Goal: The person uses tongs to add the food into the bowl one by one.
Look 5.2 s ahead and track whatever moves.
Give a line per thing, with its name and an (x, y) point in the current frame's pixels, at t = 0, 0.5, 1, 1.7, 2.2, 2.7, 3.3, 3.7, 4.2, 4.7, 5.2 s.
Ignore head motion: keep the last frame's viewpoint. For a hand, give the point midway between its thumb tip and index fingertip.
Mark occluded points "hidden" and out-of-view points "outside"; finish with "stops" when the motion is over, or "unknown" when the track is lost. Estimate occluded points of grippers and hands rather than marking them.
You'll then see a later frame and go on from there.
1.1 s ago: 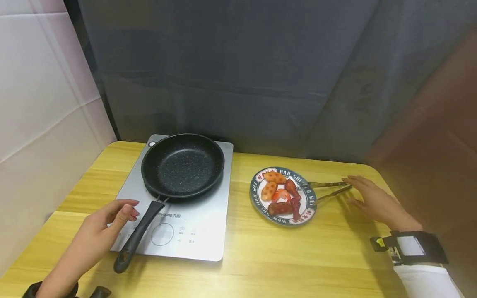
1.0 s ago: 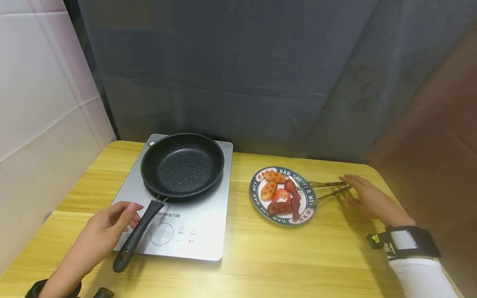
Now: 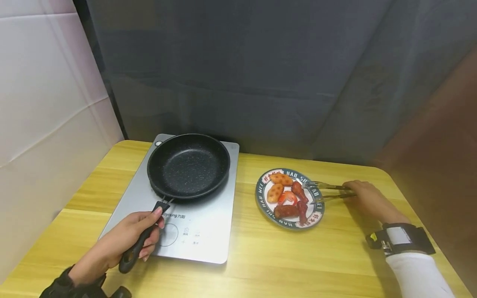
metal tongs: (332, 190) (336, 183) (330, 182) (325, 195) (321, 197) (319, 196) (315, 191) (294, 181) (267, 176) (238, 173) (215, 175)
small red-brown chicken drumstick: (298, 190) (298, 190) (298, 190) (298, 190) (299, 192) (300, 190) (295, 185) (280, 177) (250, 171) (221, 169) (199, 172)
right hand: (349, 193) (357, 193) (353, 196) (346, 209) (342, 212) (342, 212) (337, 206) (320, 194) (294, 188) (266, 183) (242, 182)

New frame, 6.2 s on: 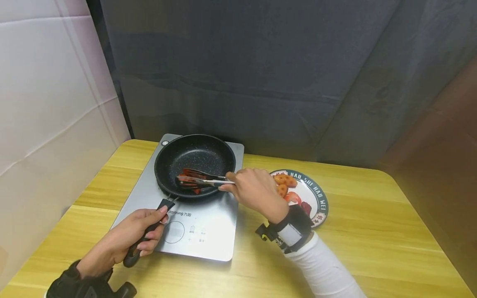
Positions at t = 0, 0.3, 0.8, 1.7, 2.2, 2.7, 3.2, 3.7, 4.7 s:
metal tongs: (207, 180) (206, 180) (207, 180) (213, 174) (236, 169) (260, 168) (272, 169) (293, 174) (312, 184)
right hand: (232, 187) (231, 187) (231, 188) (238, 182) (260, 181) (279, 181) (289, 181) (309, 185) (330, 194)

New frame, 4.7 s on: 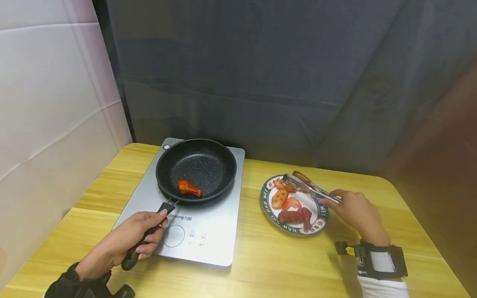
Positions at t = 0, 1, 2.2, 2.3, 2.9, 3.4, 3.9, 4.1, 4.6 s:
metal tongs: (312, 189) (313, 194) (306, 190) (304, 190) (284, 184) (263, 174) (241, 175) (231, 174) (210, 173)
orange grilled chicken wing: (284, 185) (287, 186) (284, 180) (281, 178) (258, 175) (236, 164) (212, 166) (204, 166) (183, 167)
right hand: (330, 199) (331, 204) (330, 199) (328, 199) (310, 195) (290, 183) (265, 185) (256, 182) (236, 181)

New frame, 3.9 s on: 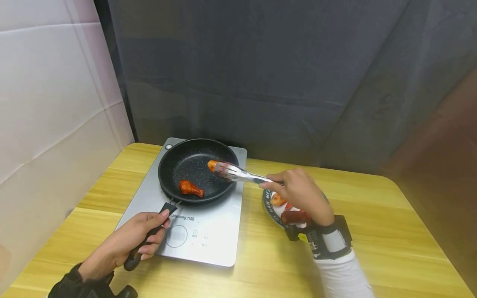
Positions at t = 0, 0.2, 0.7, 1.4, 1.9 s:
metal tongs: (243, 175) (233, 175) (212, 173) (200, 171) hidden
orange grilled chicken wing: (215, 166) (206, 166) (185, 167) (177, 167) hidden
right hand: (268, 185) (258, 183) (238, 181) (223, 181) unknown

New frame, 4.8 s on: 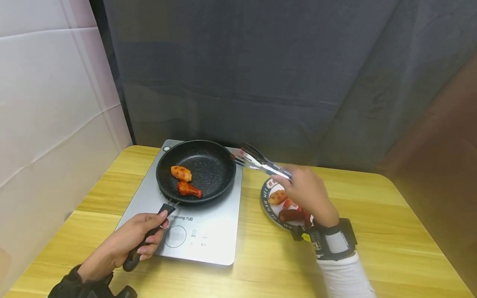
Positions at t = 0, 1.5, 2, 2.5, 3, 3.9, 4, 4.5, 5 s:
metal tongs: (262, 164) (305, 193) (309, 196) (307, 195) (305, 195) (301, 190) (300, 189) (293, 182) (265, 174)
orange grilled chicken wing: (278, 197) (278, 197) (278, 197) (278, 197) (277, 191) (278, 181) (277, 179) (269, 170) (240, 164)
right hand: (282, 176) (320, 198) (326, 199) (324, 201) (321, 201) (323, 198) (322, 197) (317, 190) (291, 185)

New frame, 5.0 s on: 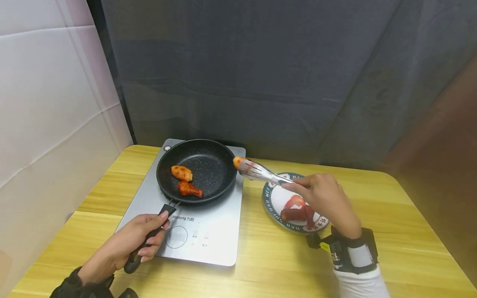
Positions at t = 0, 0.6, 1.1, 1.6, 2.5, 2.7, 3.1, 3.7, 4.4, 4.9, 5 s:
metal tongs: (266, 174) (238, 173) (226, 175) (222, 178) (224, 175) (225, 174) (223, 170) (226, 169) (264, 167) (288, 176) (292, 179)
orange grilled chicken wing: (241, 164) (213, 167) (204, 173) (201, 179) (203, 183) stops
right hand: (293, 185) (262, 183) (251, 183) (247, 185) (249, 182) (251, 180) (247, 177) (251, 178) (284, 179) (307, 186) (310, 187)

